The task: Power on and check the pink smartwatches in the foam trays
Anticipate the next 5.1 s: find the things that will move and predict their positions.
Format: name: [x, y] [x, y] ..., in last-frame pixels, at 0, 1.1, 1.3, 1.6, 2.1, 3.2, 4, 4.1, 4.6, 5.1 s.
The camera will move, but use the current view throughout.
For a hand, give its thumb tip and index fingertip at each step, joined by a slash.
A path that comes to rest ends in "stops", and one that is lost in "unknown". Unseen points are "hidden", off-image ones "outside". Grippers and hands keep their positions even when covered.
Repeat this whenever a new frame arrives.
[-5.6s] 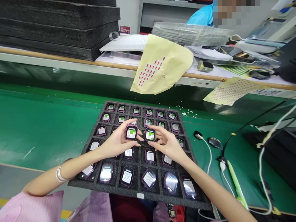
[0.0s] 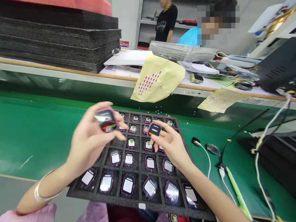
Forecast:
pink smartwatch: [106, 120] [131, 135] [130, 136] [131, 138] [130, 138] [106, 136] [102, 135] stops
pink smartwatch: [154, 130] [146, 139] [146, 138] [146, 141] [145, 143] [120, 132] [118, 137] stops
pink smartwatch: [95, 152] [95, 152] [95, 152] [95, 152] [95, 152] hidden [95, 152] [96, 152] [111, 140] [122, 144]
pink smartwatch: [116, 158] [116, 158] [116, 158] [116, 158] [116, 158] [116, 158] [112, 154] [111, 154] [133, 154] [142, 153]
left hand: [116, 130]/[112, 106] [135, 136]/[138, 128] [137, 144]/[137, 126] [137, 145]/[139, 130] [136, 139]/[137, 135] [110, 145]/[110, 125] [93, 155]/[94, 150] [94, 155]/[94, 150] [115, 151]/[111, 135] [122, 150]/[127, 136]
right hand: [154, 135]/[154, 121] [146, 146]/[144, 130] [145, 143]/[144, 130] [148, 143]/[144, 131] [147, 145]/[143, 134] [119, 138]/[117, 126] [114, 161]/[110, 151] [109, 165]/[107, 149] [134, 157]/[131, 144] [142, 147]/[138, 145]

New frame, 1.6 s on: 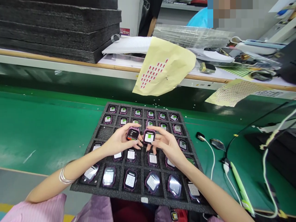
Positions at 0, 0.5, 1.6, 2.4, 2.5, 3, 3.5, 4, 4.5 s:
pink smartwatch: [133, 134] [132, 135] [107, 132] [104, 131] stops
pink smartwatch: [149, 137] [149, 140] [122, 127] [120, 133] stops
pink smartwatch: [97, 147] [97, 147] hidden [96, 148] [97, 148] [110, 138] [123, 141] [123, 143] [127, 149]
pink smartwatch: [117, 155] [117, 155] [117, 155] [114, 151] [112, 151] [135, 151] [144, 150] [145, 149] [147, 151]
left hand: [140, 142]/[142, 126] [139, 136]/[140, 131] [111, 142]/[111, 120] [95, 151]/[95, 146] [95, 150]/[96, 146] [116, 148]/[112, 132] [124, 148]/[129, 133] [128, 143]/[130, 134] [131, 150]/[134, 140]
right hand: [151, 140]/[147, 127] [150, 142]/[146, 130] [121, 134]/[118, 122] [116, 157]/[112, 147] [111, 162]/[108, 146] [136, 154]/[133, 141] [145, 144]/[141, 141] [146, 146]/[141, 139] [145, 149]/[142, 142]

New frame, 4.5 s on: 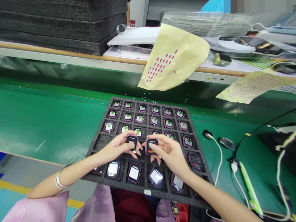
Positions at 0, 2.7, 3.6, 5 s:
pink smartwatch: [132, 143] [123, 118] [142, 135] [138, 135]
pink smartwatch: [152, 146] [161, 133] [160, 139] [155, 142]
left hand: [136, 144]/[139, 135] [124, 132]/[123, 100] [148, 134]/[150, 123] [145, 146]/[147, 125]
right hand: [150, 144]/[147, 137] [162, 140]/[160, 123] [160, 144]/[157, 128] [154, 149]/[151, 130]

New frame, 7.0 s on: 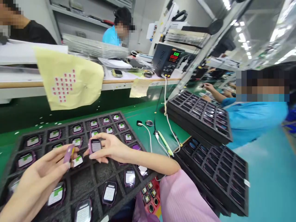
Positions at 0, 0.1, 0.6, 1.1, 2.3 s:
pink smartwatch: [69, 154] [66, 151] [67, 159] [64, 159] [62, 165]
pink smartwatch: [96, 146] [97, 146] [95, 148] [93, 151] [97, 180]
left hand: [73, 156]/[70, 142] [72, 155]/[70, 142] [71, 167]/[76, 143] [68, 153]/[74, 143] [72, 171]/[72, 147]
right hand: [94, 160]/[91, 141] [94, 158]/[92, 139] [91, 146]/[90, 143] [91, 147]/[87, 145] [93, 203]/[89, 153]

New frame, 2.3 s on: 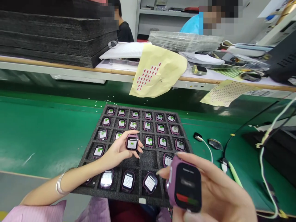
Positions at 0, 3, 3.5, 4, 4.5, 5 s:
pink smartwatch: [132, 143] [121, 127] [132, 136] [132, 139] stops
pink smartwatch: [186, 185] [152, 144] [154, 143] [153, 144] [151, 146] [149, 151]
left hand: [137, 152]/[139, 133] [133, 143]/[130, 115] [139, 144]/[140, 125] [139, 143]/[141, 127] [138, 140]/[139, 130] [140, 149]/[140, 129]
right hand: [188, 208]/[177, 153] [152, 148]/[149, 133] [155, 148]/[152, 131] [156, 145]/[151, 133] [153, 151]/[148, 135] [148, 161]/[145, 141]

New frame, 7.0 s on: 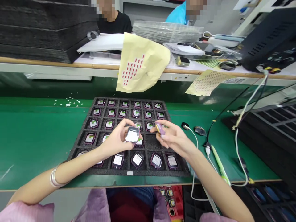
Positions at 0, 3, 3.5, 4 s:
pink smartwatch: [132, 134] hidden hidden [100, 120]
pink smartwatch: [160, 129] hidden hidden [153, 127]

